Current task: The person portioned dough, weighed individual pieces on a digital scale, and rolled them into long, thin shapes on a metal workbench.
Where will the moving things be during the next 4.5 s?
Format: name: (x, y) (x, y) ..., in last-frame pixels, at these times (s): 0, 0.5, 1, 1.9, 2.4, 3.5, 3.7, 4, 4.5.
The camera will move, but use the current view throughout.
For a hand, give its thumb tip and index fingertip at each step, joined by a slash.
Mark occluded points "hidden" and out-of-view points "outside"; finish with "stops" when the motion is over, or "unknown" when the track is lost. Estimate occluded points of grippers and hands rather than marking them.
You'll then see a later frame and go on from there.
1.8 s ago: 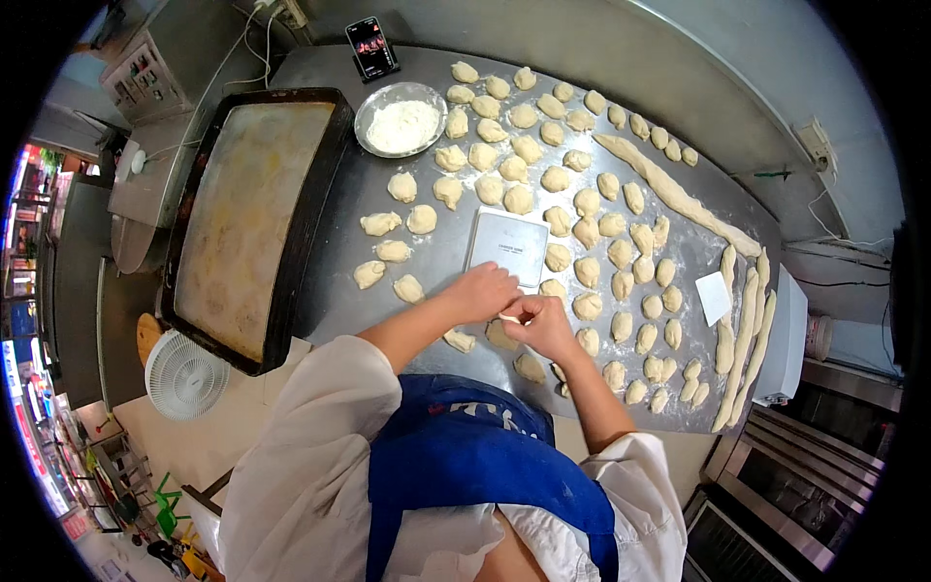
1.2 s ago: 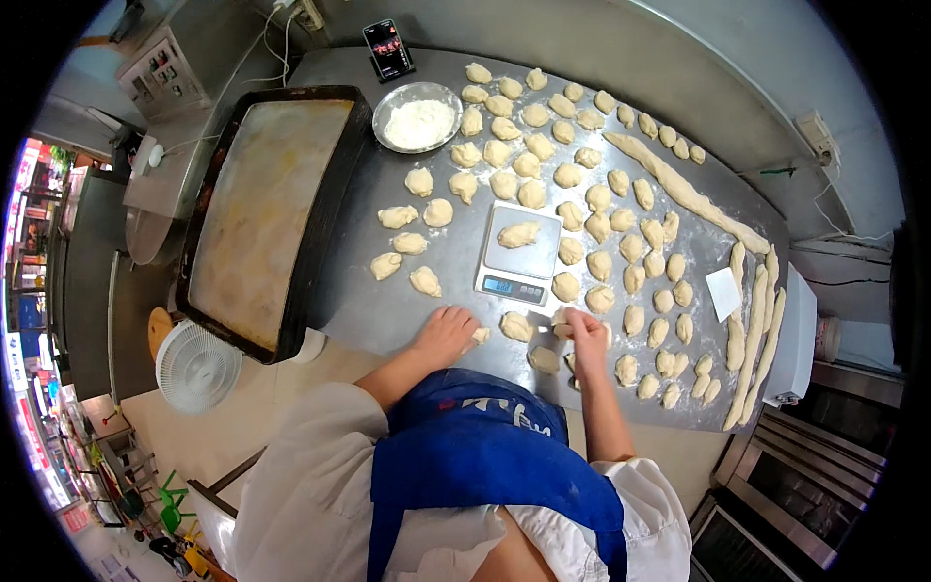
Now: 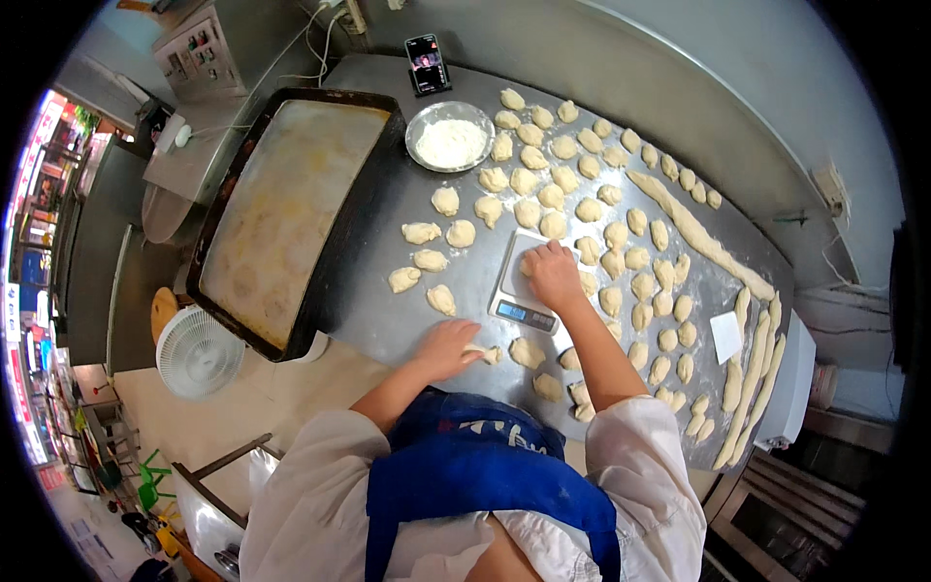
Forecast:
oval dough piece: (529, 266) (456, 150) (586, 272) (711, 439) stops
short elongated dough strip: (483, 352) (476, 356) (476, 356) (461, 341) (482, 345) (534, 272) (534, 272) (538, 273) (498, 304)
left hand: (476, 355)/(475, 329) (445, 355)/(447, 336) (443, 357)/(446, 340) (436, 334)/(431, 321) (474, 351)/(474, 331) (467, 310)/(462, 278) (484, 290)/(476, 258) (519, 283)/(511, 262) (505, 312)/(503, 303)
right hand: (536, 274)/(531, 262) (458, 156)/(462, 147) (464, 150)/(468, 149) (707, 438)/(709, 441) (633, 382)/(641, 372) (591, 367)/(596, 371) (592, 351)/(596, 354) (567, 318)/(572, 309) (510, 313)/(502, 291)

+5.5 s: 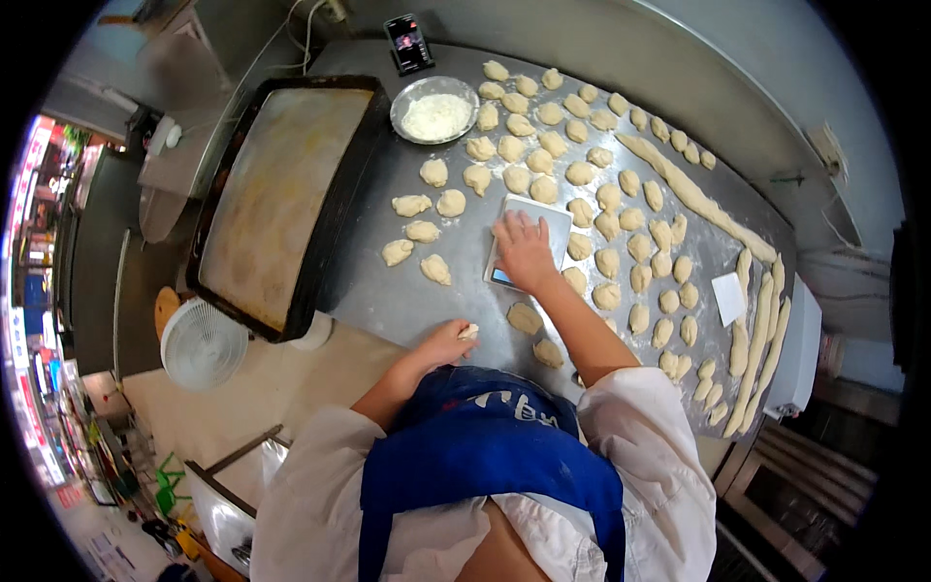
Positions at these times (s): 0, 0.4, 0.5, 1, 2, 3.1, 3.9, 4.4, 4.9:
short elongated dough strip: (509, 244) (518, 233) (518, 233) (516, 228) (537, 243) (540, 256) (538, 242) stops
small dough scrap: (468, 332) (484, 346) (485, 344) (460, 337) (491, 347) (454, 343) (510, 332) (497, 343) (502, 340)
left hand: (477, 342)/(471, 332) (487, 357)/(490, 340) (487, 354)/(491, 338) (474, 350)/(471, 333) (495, 363)/(503, 330) (466, 348)/(446, 321) (514, 355)/(513, 305) (505, 360)/(508, 330) (509, 351)/(507, 333)
right hand: (497, 256)/(492, 218) (490, 354)/(491, 341) (493, 347)/(495, 335) (529, 238)/(529, 229) (491, 352)/(493, 340) (515, 237)/(522, 228) (507, 336)/(508, 323) (503, 345)/(506, 341) (506, 340)/(513, 337)

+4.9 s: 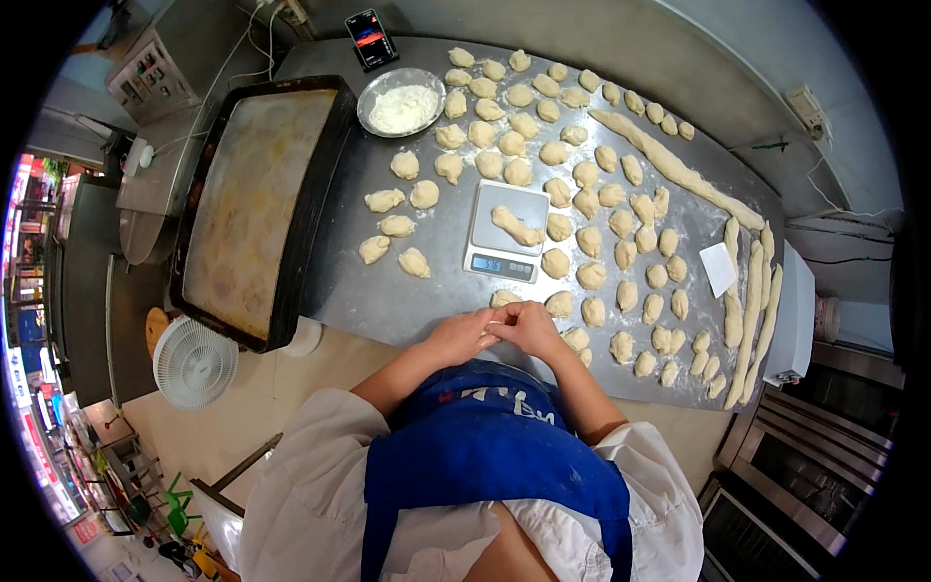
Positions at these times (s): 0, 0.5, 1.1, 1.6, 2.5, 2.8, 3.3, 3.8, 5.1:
short elongated dough strip: (516, 226) (516, 226) (508, 224) (472, 141) (408, 120) (551, 131) (676, 306) (712, 289) (700, 296)
small dough scrap: (487, 329) (461, 310) (454, 318) (446, 315) (447, 315) (442, 310) (506, 222) stops
left hand: (496, 340)/(492, 321) (473, 330)/(462, 301) (452, 334)/(453, 304) (449, 334)/(445, 308) (452, 327)/(446, 316) (437, 314)/(441, 314) (492, 236)/(487, 219) (474, 312)/(474, 291) (480, 405)/(483, 405)
right hand: (491, 329)/(498, 325) (493, 310)/(500, 306) (518, 239)/(526, 221) (469, 152)/(478, 146) (420, 115)/(417, 111) (554, 141)/(555, 135) (675, 313)/(671, 309) (708, 297)/(714, 293) (664, 336)/(669, 326)

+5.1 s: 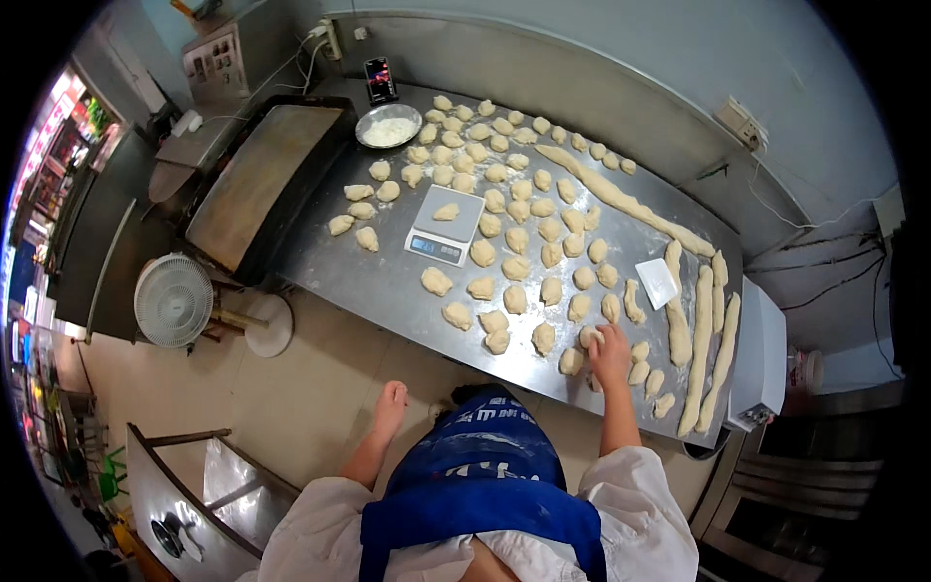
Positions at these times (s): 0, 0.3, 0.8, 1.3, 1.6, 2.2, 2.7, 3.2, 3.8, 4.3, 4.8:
white plastic dough scraper: (656, 282) (656, 282) (649, 285) (642, 288) (672, 254) (672, 241) (638, 216) (600, 185) (565, 161) (528, 191) (528, 191)
long dough rope: (623, 201) (623, 201) (623, 201) (623, 201) (623, 201) (623, 201) (623, 201) (623, 201) (623, 201) (635, 207) (653, 204)
left hand: (403, 386)/(407, 391) (425, 381)/(426, 389) (594, 356)/(591, 355) (635, 295)/(622, 296) (670, 262)/(665, 266) (635, 258)/(636, 261) (622, 269)/(622, 272) (605, 271)/(605, 273) (590, 308)/(590, 310) (590, 310)/(588, 310) (610, 211)/(597, 205)
right hand: (595, 338)/(600, 328) (636, 317)/(639, 304) (641, 295)/(634, 280) (663, 271)/(659, 268) (688, 250)/(678, 246) (681, 242)/(677, 242) (645, 216)/(641, 216) (604, 184)/(605, 186) (564, 160)/(565, 159) (534, 158)/(537, 151) (611, 197)/(609, 178)

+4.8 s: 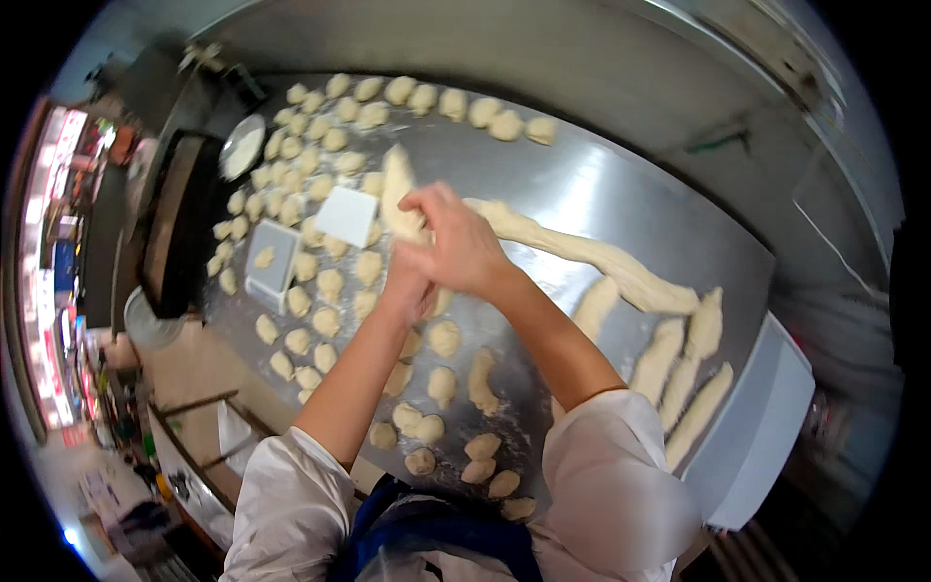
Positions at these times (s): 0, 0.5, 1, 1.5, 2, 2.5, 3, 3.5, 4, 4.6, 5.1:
long dough rope: (531, 233) (598, 257) (359, 412) (223, 321) (246, 323) (238, 316) (243, 307) (235, 309) (247, 309) (258, 315) (243, 305)
dough lump: (266, 329) (266, 329) (266, 329) (266, 329) (266, 329) (280, 337) (294, 356) (417, 332) (504, 308) stops
dough lump: (281, 365) (281, 365) (281, 365) (281, 365) (281, 365) (283, 367) (285, 369) (373, 357) (516, 331) stops
left hand: (448, 244)/(440, 227) (553, 267)/(563, 232) (225, 366)/(244, 333) (209, 319)/(209, 306) (237, 320)/(236, 295) (238, 308)/(244, 295) (234, 308)/(235, 280) (226, 288)/(233, 283) (235, 308)/(232, 284) (235, 311)/(235, 289) (232, 302)/(227, 277)
right hand: (427, 229)/(432, 189) (663, 288)/(669, 270) (528, 397)/(503, 332) (262, 359)/(261, 338) (280, 357)/(279, 335) (285, 345)/(298, 340) (288, 375)/(300, 368) (402, 337)/(424, 346) (317, 176)/(323, 171) (274, 144)/(278, 146) (450, 124)/(455, 129)

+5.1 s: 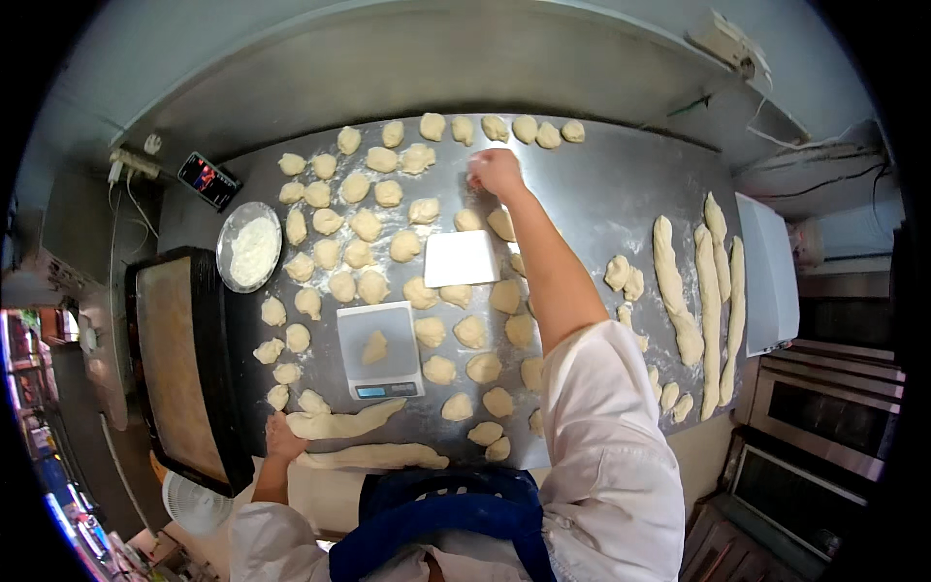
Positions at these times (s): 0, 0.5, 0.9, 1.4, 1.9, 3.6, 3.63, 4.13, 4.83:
left hand: (310, 440)/(286, 419) (310, 447)/(272, 424) (309, 455)/(270, 424) (302, 445)/(281, 424) (317, 433)/(303, 417) (401, 433)/(399, 409) (400, 433)/(399, 409) (406, 443)/(406, 428) (410, 440)/(400, 407)
right hand: (483, 150)/(483, 154) (619, 134)/(619, 138) (718, 155)/(718, 159) (692, 173)/(688, 172) (539, 300)/(545, 282) (389, 437)/(390, 416) (389, 438)/(389, 417) (408, 426)/(412, 420) (361, 359)/(367, 317)

